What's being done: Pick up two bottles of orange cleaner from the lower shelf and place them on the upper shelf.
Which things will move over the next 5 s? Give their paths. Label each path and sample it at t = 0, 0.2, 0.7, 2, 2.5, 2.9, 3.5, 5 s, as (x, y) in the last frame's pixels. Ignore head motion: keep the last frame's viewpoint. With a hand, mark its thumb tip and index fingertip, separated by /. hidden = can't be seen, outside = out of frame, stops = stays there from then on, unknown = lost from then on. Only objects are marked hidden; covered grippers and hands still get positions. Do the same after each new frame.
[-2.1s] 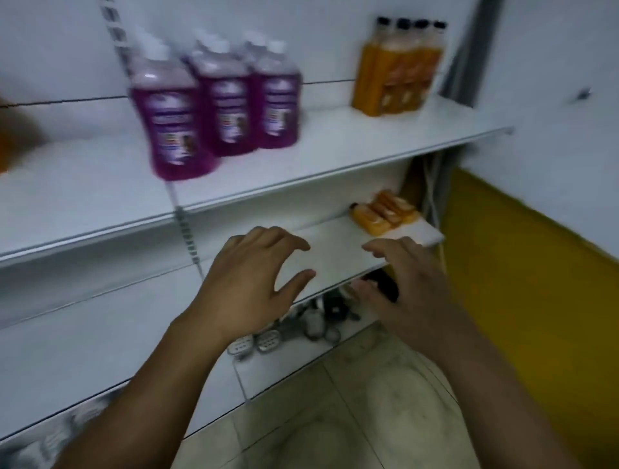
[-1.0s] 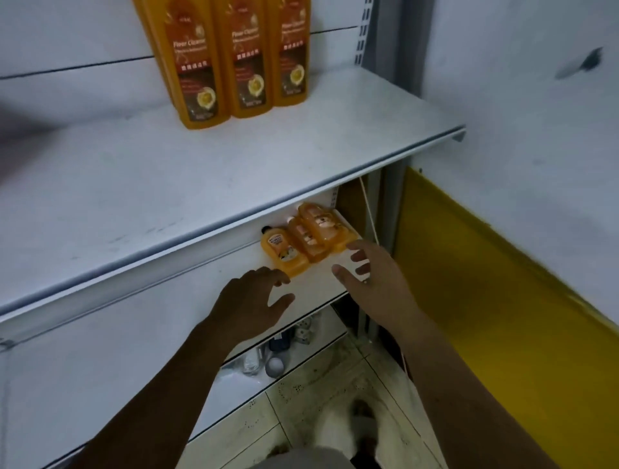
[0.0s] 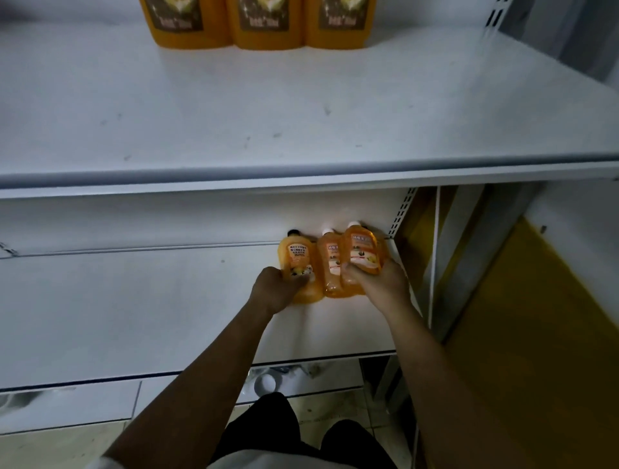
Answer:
orange cleaner bottle with black cap: (300, 267) (297, 276) (226, 334) hidden hidden hidden hidden hidden
orange cleaner bottle with white cap: (363, 253) (363, 265) (318, 324) hidden hidden hidden hidden outside
left hand: (308, 274)/(293, 281) (302, 282)/(288, 286) (231, 381)/(233, 341) unknown
right hand: (340, 263)/(365, 255) (338, 275)/(363, 263) (302, 354)/(305, 331) unknown

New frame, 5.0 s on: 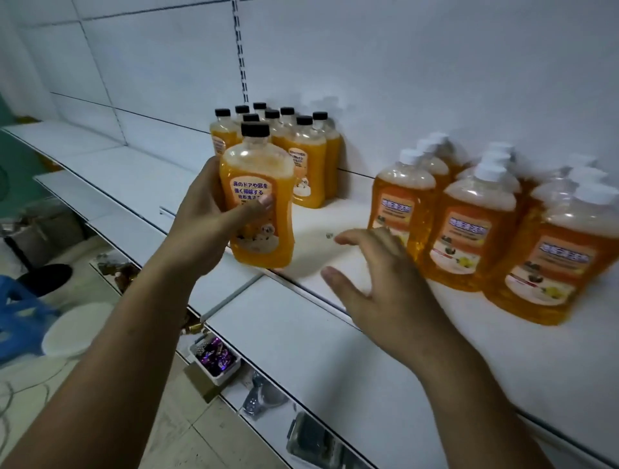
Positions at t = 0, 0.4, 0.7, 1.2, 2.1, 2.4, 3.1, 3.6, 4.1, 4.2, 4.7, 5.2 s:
orange cleaner bottle with black cap: (257, 200) (252, 160) (281, 163) (292, 173) stops
left hand: (269, 195)/(248, 157) (255, 159)/(243, 109) (277, 163)/(282, 110) (288, 168)/(294, 117) (260, 227)/(266, 190) (344, 337)/(367, 285) unknown
right hand: (326, 267)/(335, 238) (269, 247)/(274, 229) (277, 248)/(280, 232) (276, 250)/(281, 233) (291, 245)/(297, 234) (397, 333)/(409, 306) unknown

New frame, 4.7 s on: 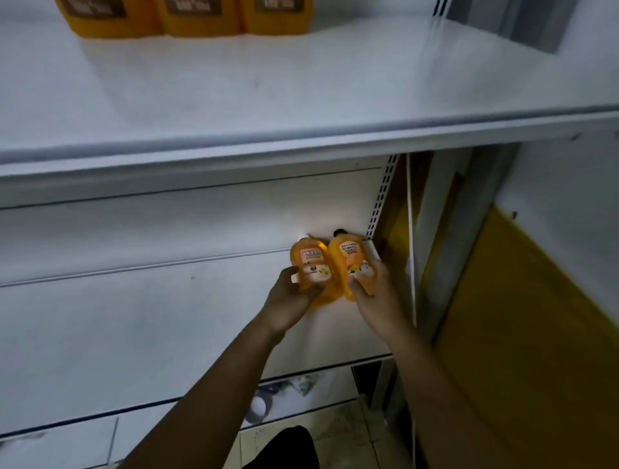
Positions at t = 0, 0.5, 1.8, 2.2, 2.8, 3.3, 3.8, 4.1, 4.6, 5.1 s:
orange cleaner bottle with white cap: (314, 270) (311, 289) hidden hidden hidden hidden hidden hidden hidden hidden
orange cleaner bottle with black cap: (353, 264) (351, 295) hidden hidden hidden hidden hidden hidden hidden hidden
left hand: (326, 280)/(305, 267) (317, 293)/(308, 291) unknown
right hand: (348, 276)/(366, 258) (336, 304)/(348, 296) unknown

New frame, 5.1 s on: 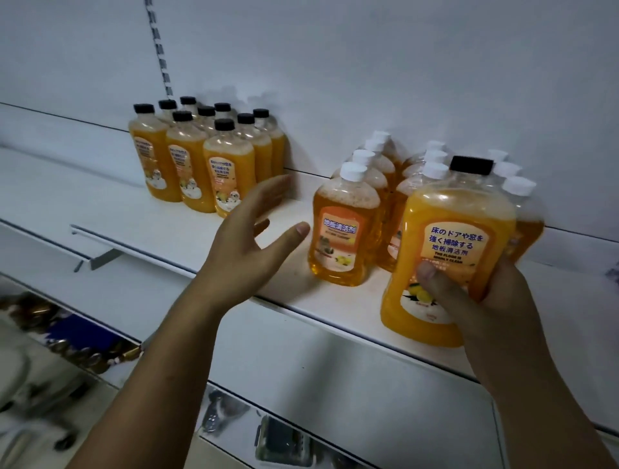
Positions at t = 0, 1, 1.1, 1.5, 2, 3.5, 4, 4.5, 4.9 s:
orange cleaner bottle with black cap: (448, 257) (134, 192) (119, 179) (117, 159) (133, 165) stops
left hand: (309, 224)/(288, 175) (73, 278)/(67, 246) (67, 272)/(68, 241) (69, 238)/(76, 211) (93, 227)/(103, 205) (136, 90)/(164, 106) unknown
right hand: (421, 271)/(438, 240) (105, 207)/(137, 181) (89, 190)/(131, 168) (103, 167)/(125, 151) (120, 178)/(152, 149) (242, 103)/(271, 112) (282, 133)/(270, 134) (280, 140)/(261, 148) (274, 138)/(255, 148)

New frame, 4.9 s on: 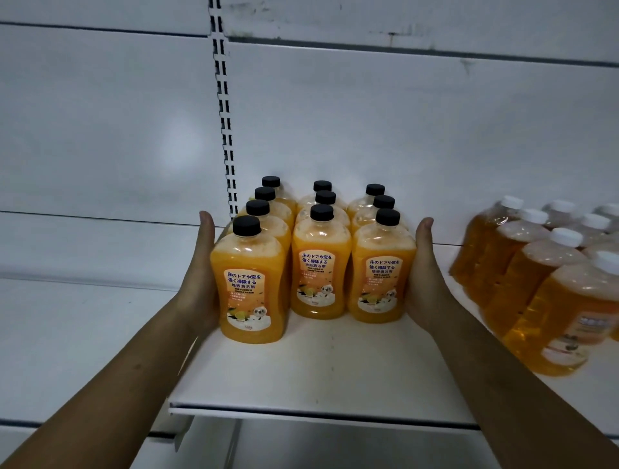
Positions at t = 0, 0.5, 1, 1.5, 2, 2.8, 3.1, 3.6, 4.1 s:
left hand: (208, 216)/(259, 226) (268, 301)/(267, 265) (241, 258)/(252, 243) (237, 188)/(260, 203) (226, 194)/(250, 203) (212, 210)/(253, 217) (277, 315)/(240, 225) (251, 270)/(231, 217) (215, 206)/(265, 222)
right hand: (426, 221)/(373, 229) (360, 293)/(369, 253) (400, 242)/(385, 236) (423, 196)/(385, 210) (427, 207)/(383, 210) (428, 227)/(374, 234) (364, 254)/(387, 218) (396, 227)/(392, 216) (431, 217)/(384, 216)

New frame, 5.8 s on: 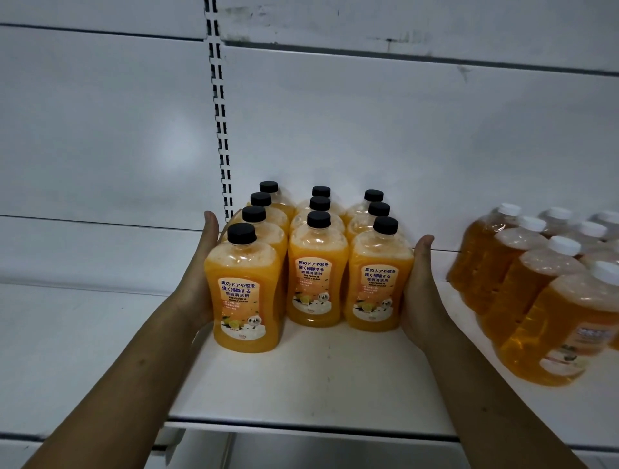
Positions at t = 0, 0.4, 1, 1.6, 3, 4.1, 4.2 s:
right hand: (429, 239)/(372, 241) (425, 238)/(373, 241) (424, 239)/(371, 242) (426, 238)/(375, 240) (425, 240)/(373, 242) (426, 216)/(386, 214) (424, 213)/(385, 215)

